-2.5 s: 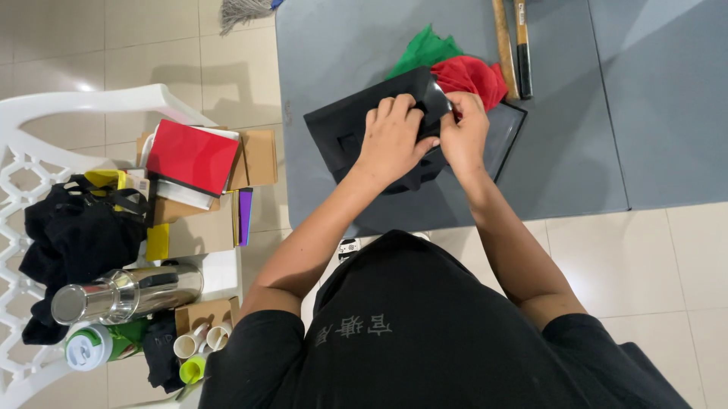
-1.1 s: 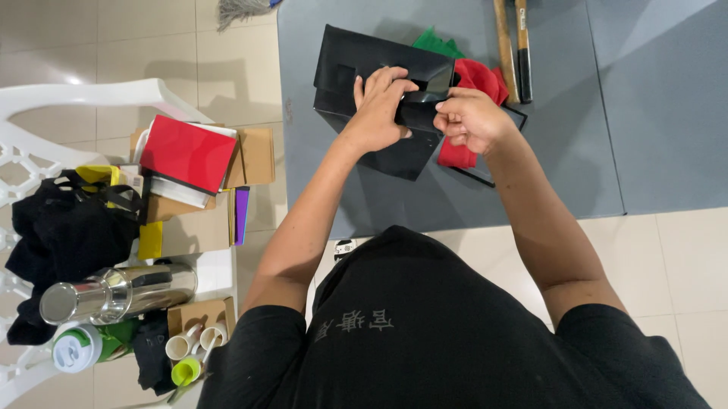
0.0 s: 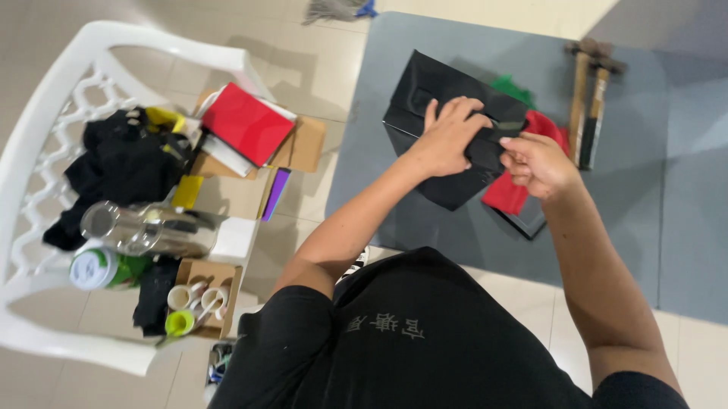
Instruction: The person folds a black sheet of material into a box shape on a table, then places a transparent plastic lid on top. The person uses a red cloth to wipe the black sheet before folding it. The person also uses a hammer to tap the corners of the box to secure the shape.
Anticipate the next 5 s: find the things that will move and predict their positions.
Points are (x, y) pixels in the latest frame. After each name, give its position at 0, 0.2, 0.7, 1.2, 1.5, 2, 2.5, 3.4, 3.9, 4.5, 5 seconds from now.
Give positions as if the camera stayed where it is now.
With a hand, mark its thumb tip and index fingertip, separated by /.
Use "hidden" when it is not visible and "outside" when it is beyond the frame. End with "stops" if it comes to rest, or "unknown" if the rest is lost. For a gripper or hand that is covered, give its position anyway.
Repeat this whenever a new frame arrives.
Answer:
black plastic folding box: (449, 127) (442, 127) (434, 122) (433, 127) (438, 128) (442, 130) (438, 130) (433, 130) (437, 126) (436, 127) (438, 120)
left hand: (463, 163)/(486, 124) (457, 158)/(477, 122) (449, 154)/(469, 119) (453, 158)/(470, 122) (458, 161)/(475, 123) (461, 170)/(481, 129) (471, 136)/(477, 131) (468, 134)/(470, 136) (470, 136)/(467, 140) stops
right hand: (508, 141)/(518, 148) (499, 132)/(507, 139) (486, 137)/(491, 136) (489, 133)/(506, 123) (483, 138)/(508, 128) (494, 140)/(509, 125) (484, 135)/(502, 133) (477, 141)/(500, 133) (479, 141)/(501, 131) (473, 143)/(498, 134) (481, 141)/(504, 132)

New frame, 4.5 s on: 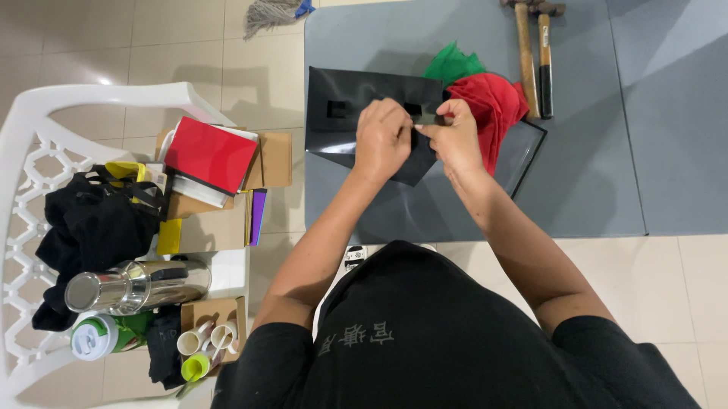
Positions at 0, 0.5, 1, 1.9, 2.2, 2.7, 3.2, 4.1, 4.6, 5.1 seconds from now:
black plastic folding box: (374, 122) (376, 114) (377, 109) (420, 103) (418, 97) (420, 98) (418, 102) stops
left hand: (407, 126)/(406, 126) (404, 127)/(404, 129) (408, 115)/(409, 111) (373, 120)/(357, 89) (380, 104)/(363, 79) (382, 96)/(365, 84) (383, 97)/(362, 90) (361, 77)/(354, 72) (364, 101)/(363, 85) (367, 85)/(365, 87)
right hand: (418, 126)/(440, 113) (426, 122)/(446, 108) (430, 111)/(444, 100) (407, 109)/(415, 74) (403, 87)/(405, 77) (394, 90)/(394, 73) (398, 85)/(396, 77) (397, 86)/(396, 79) (396, 83)/(395, 76) (393, 90)/(392, 85)

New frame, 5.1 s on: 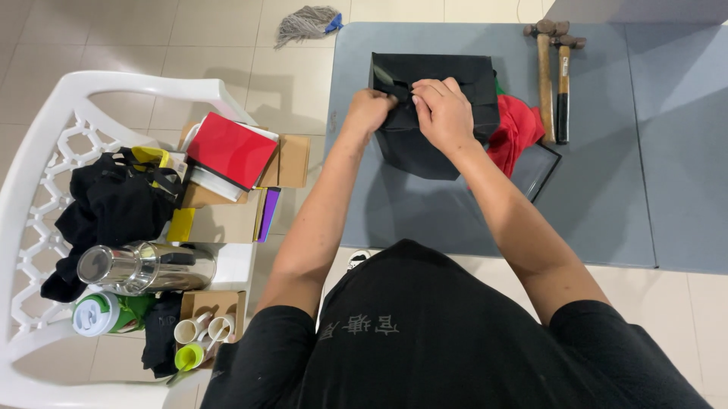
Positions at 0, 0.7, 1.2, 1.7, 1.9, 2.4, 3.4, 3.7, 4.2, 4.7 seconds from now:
black plastic folding box: (433, 114) (433, 111) (431, 112) (432, 107) (432, 108) (434, 113) (413, 121) (407, 141) (413, 158) (411, 127)
left hand: (390, 94)/(387, 97) (399, 97)/(394, 104) (396, 91)/(392, 99) (392, 83)/(390, 98) (390, 97)/(378, 83) (381, 104)/(355, 77) (366, 130)/(361, 121) (369, 185)/(362, 168) (369, 171)/(353, 163) (370, 182)/(356, 148)
right hand: (416, 98)/(416, 93) (414, 98)/(413, 96) (415, 99)/(412, 95) (406, 106)/(409, 100) (409, 106)/(416, 99) (493, 61)/(519, 43) (475, 123)/(467, 118) (456, 173)/(466, 164) (453, 187)/(455, 173) (460, 184)/(456, 151)

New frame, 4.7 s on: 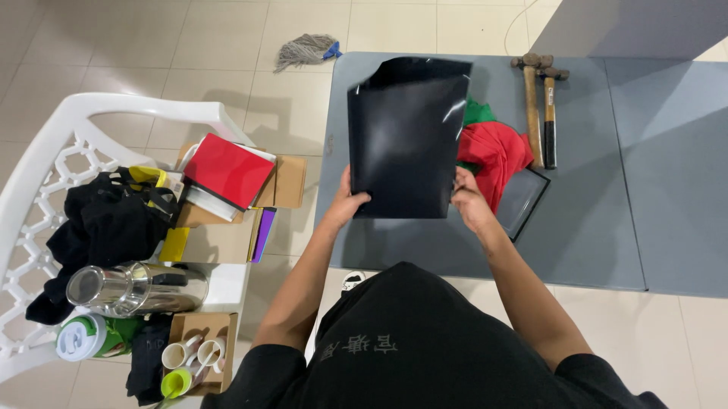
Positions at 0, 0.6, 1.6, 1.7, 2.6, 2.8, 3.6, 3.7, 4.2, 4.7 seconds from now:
black plastic folding box: (406, 142) (406, 154) (403, 152) (404, 152) (405, 156) (405, 154) (409, 182) (408, 190) (400, 137) (392, 183)
left hand: (366, 195)/(353, 162) (335, 143)/(347, 139) (385, 147)/(385, 94) (388, 137)/(376, 86) (400, 108)/(399, 108) (400, 106)/(400, 106) (354, 148)/(364, 139) (354, 156)/(361, 147) (345, 191)/(351, 172) (350, 241)/(363, 208)
right hand: (453, 197)/(449, 165) (488, 132)/(478, 130) (416, 145)/(424, 97) (418, 136)/(437, 87) (419, 111)/(419, 110) (420, 107)/(420, 108) (452, 149)/(448, 139) (458, 154)/(455, 146) (462, 184)/(454, 164) (439, 234)/(432, 219)

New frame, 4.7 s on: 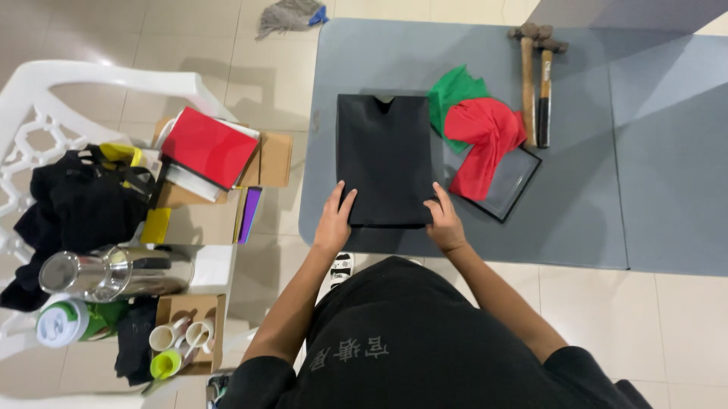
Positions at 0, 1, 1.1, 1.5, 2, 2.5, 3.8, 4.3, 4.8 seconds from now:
black plastic folding box: (384, 161) (404, 164) (394, 171) (398, 140) (404, 163) (421, 155) (443, 207) stops
transparent lid with black frame: (500, 180) (500, 180) (500, 180) (500, 180) (500, 180) (516, 164) (520, 180) (601, 113) (484, 178)
left hand: (341, 225)/(355, 191) (347, 215)/(349, 179) (343, 223)/(345, 187) (333, 193)/(318, 160) (353, 152)/(356, 122) (381, 153)/(371, 120) (523, 192)/(505, 168) (561, 112)/(541, 68) (477, 143)/(498, 115)
right hand: (433, 218)/(426, 203) (437, 220)/(452, 191) (438, 222)/(451, 190) (447, 201)/(461, 171) (468, 180)/(481, 165) (517, 158)/(504, 161) (543, 199)/(556, 185) (632, 145)/(646, 116) (534, 153)/(540, 128)

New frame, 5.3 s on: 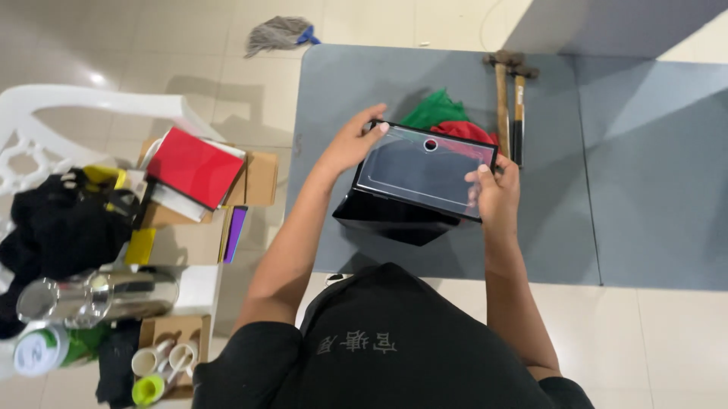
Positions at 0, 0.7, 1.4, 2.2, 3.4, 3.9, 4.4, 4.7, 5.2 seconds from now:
black plastic folding box: (398, 202) (398, 202) (405, 191) (412, 184) (409, 164) (409, 161) (411, 168) (407, 165) (406, 165)
transparent lid with black frame: (425, 170) (421, 158) (431, 155) (424, 155) (430, 150) (446, 113) (422, 135) (414, 142) (413, 144)
left hand: (386, 128)/(384, 106) (384, 138)/(373, 100) (357, 159)/(367, 109) (364, 125)/(376, 110) (359, 118)/(370, 110) (353, 115)/(368, 112) (350, 116)/(363, 113) (348, 118)/(357, 110) (343, 106)/(353, 100)
right hand: (484, 167)/(489, 159) (474, 164)/(494, 151) (488, 153)/(496, 151) (481, 152)/(489, 148) (470, 124)/(482, 107) (505, 105)/(522, 86) (473, 112)/(483, 100) (469, 116)/(475, 105) (459, 125)/(473, 109)

